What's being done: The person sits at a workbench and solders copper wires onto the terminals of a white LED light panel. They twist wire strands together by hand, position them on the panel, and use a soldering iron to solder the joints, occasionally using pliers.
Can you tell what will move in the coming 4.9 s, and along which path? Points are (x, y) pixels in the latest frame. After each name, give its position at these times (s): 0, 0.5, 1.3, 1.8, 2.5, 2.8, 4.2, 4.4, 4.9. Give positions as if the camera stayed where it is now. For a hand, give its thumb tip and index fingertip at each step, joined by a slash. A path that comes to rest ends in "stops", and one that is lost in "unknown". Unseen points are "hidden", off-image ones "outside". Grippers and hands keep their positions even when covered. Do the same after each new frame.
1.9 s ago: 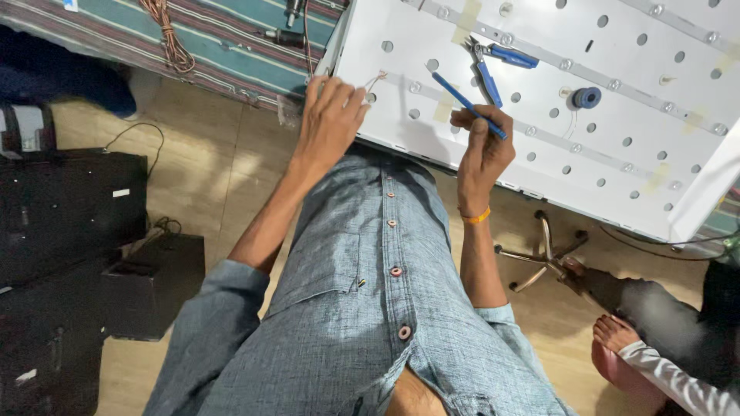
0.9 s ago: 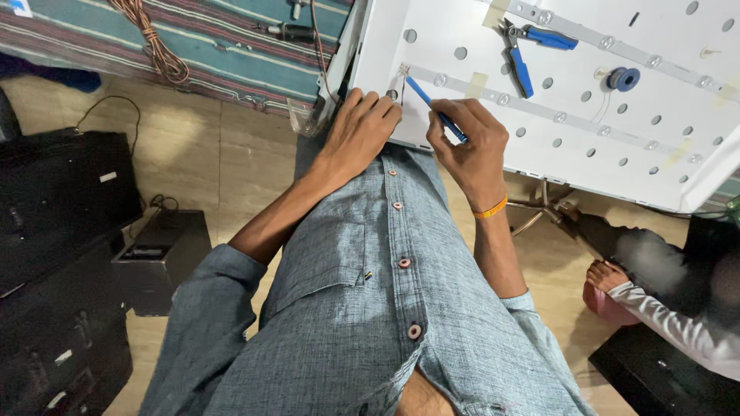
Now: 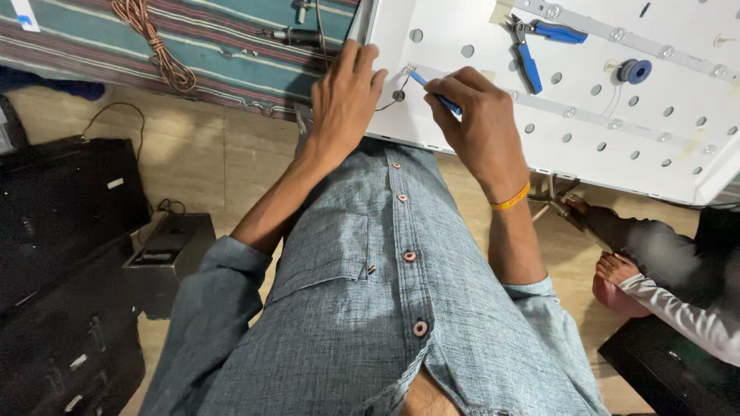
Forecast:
blue pen-shaped craft knife: (439, 96) (443, 87) (449, 96) (448, 98) (467, 90) (465, 88) hidden hidden hidden
thin copper wire lead: (395, 98) (395, 98) (395, 98) (395, 98) (395, 98) (395, 98) (395, 98) (405, 96) (429, 89)
left hand: (380, 73)/(369, 53) (386, 64)/(376, 33) (386, 62)/(370, 33) (388, 60)/(365, 34) (388, 50)/(384, 42) (389, 52)/(383, 45) (295, 102)/(299, 81) (306, 87)/(306, 76) (383, 77)/(369, 48)
right hand: (430, 97)/(428, 85) (432, 88)/(441, 75) (441, 96)/(447, 89) (438, 99)/(446, 90) (477, 98)/(483, 87) (468, 91)/(477, 85) unknown

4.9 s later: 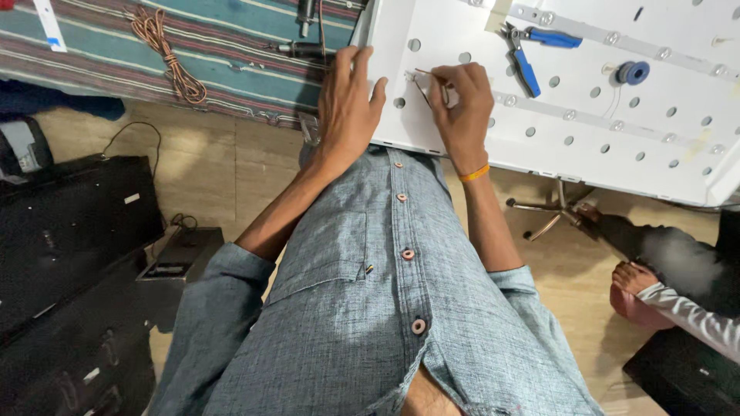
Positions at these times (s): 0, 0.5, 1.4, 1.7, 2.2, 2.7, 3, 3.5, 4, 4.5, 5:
thin copper wire lead: (425, 88) (420, 90) (414, 85) (414, 85) (414, 86) (415, 90) (414, 91) (411, 91) (413, 96) (404, 86) (403, 83)
left hand: (383, 79)/(368, 52) (390, 67)/(377, 47) (398, 65)/(387, 53) (390, 63)/(381, 57) (391, 60)/(382, 48) (381, 62)/(380, 71) (374, 80)/(385, 77) (371, 82)/(375, 76) (370, 81)/(372, 72) (347, 66)/(342, 58) (345, 65)/(338, 56)
right hand: (436, 80)/(437, 73) (418, 88)/(423, 86) (410, 84)/(413, 78) (412, 91)/(418, 85) (410, 91)/(412, 80) (413, 91)/(416, 84) (411, 91)/(417, 89) (409, 90)/(413, 85) (398, 97)/(415, 71) (391, 108)/(414, 77) (414, 92)/(414, 81)

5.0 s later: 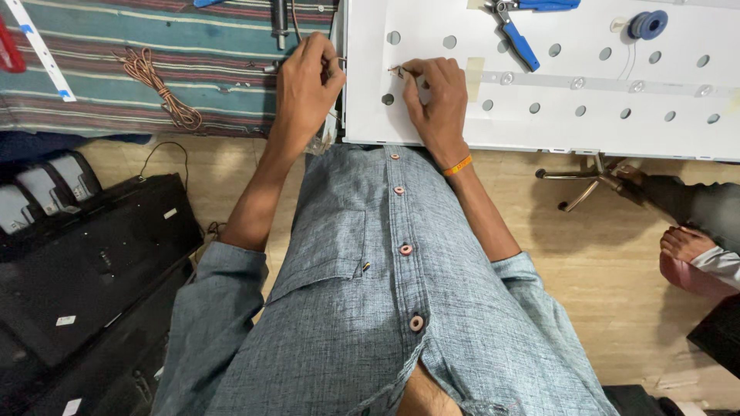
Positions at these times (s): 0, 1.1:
thin copper wire lead: (399, 70) (319, 43)
left hand: (336, 62)/(327, 55) (295, 31)/(289, 35)

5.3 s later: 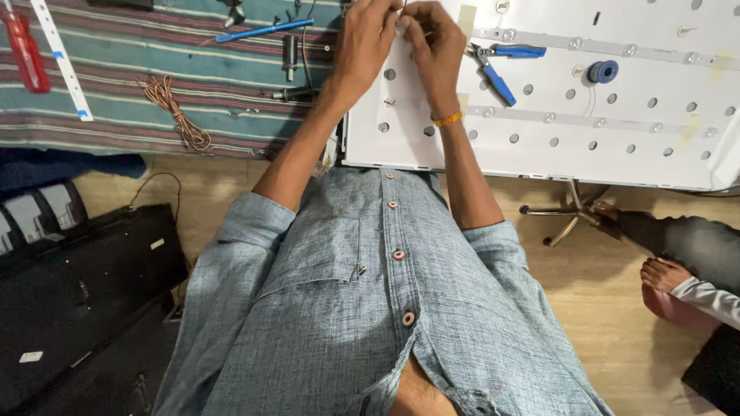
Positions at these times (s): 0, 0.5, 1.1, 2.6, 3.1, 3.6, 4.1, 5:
thin copper wire lead: (404, 7) outside outside outside outside outside outside outside
right hand: (398, 4)/outside (400, 13)/(399, 1) outside outside outside outside outside (399, 2)/outside

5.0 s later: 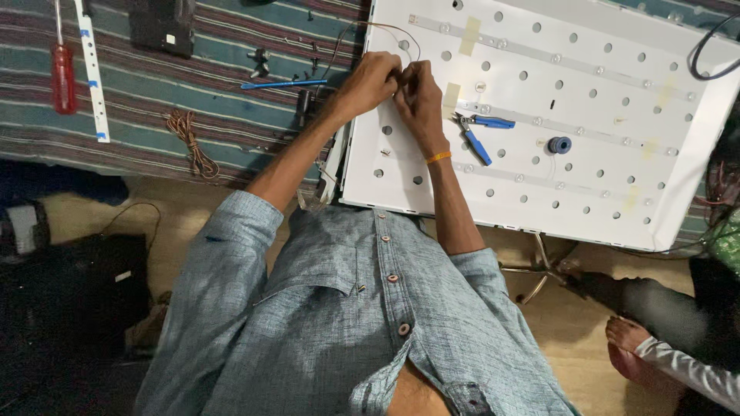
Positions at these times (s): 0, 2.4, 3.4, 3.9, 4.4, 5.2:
grey soldering iron: hidden hidden (421, 132) (419, 129) (436, 107) (415, 94)
thin copper wire lead: (402, 31) (416, 37) (412, 70) hidden hidden (410, 74)

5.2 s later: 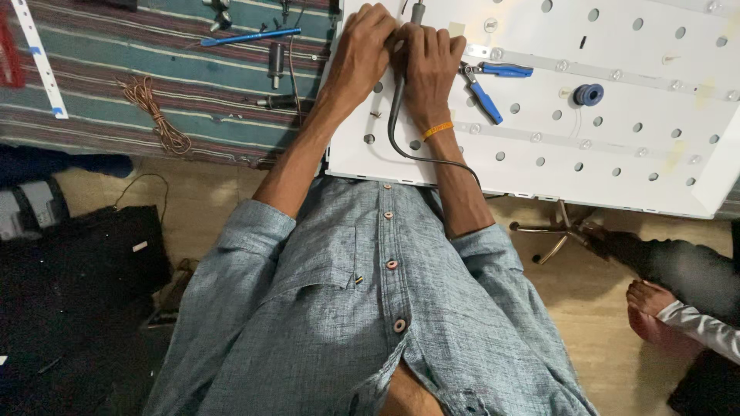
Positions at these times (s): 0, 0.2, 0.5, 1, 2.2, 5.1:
grey soldering iron: (412, 35) (472, 26) (538, 101) (399, 42) (439, 68) (434, 79)
thin copper wire lead: (404, 7) (405, 3) outside outside hidden hidden
left hand: (388, 41)/(393, 30) (393, 29)/(390, 25) (397, 33)/(392, 29) (391, 57)/(376, 27) (391, 39)/(390, 34) unknown
right hand: (404, 34)/(408, 19) (462, 27)/(466, 10) (514, 97)/(527, 94) (382, 49)/(390, 36) (421, 60)/(426, 51) (423, 73)/(424, 57)

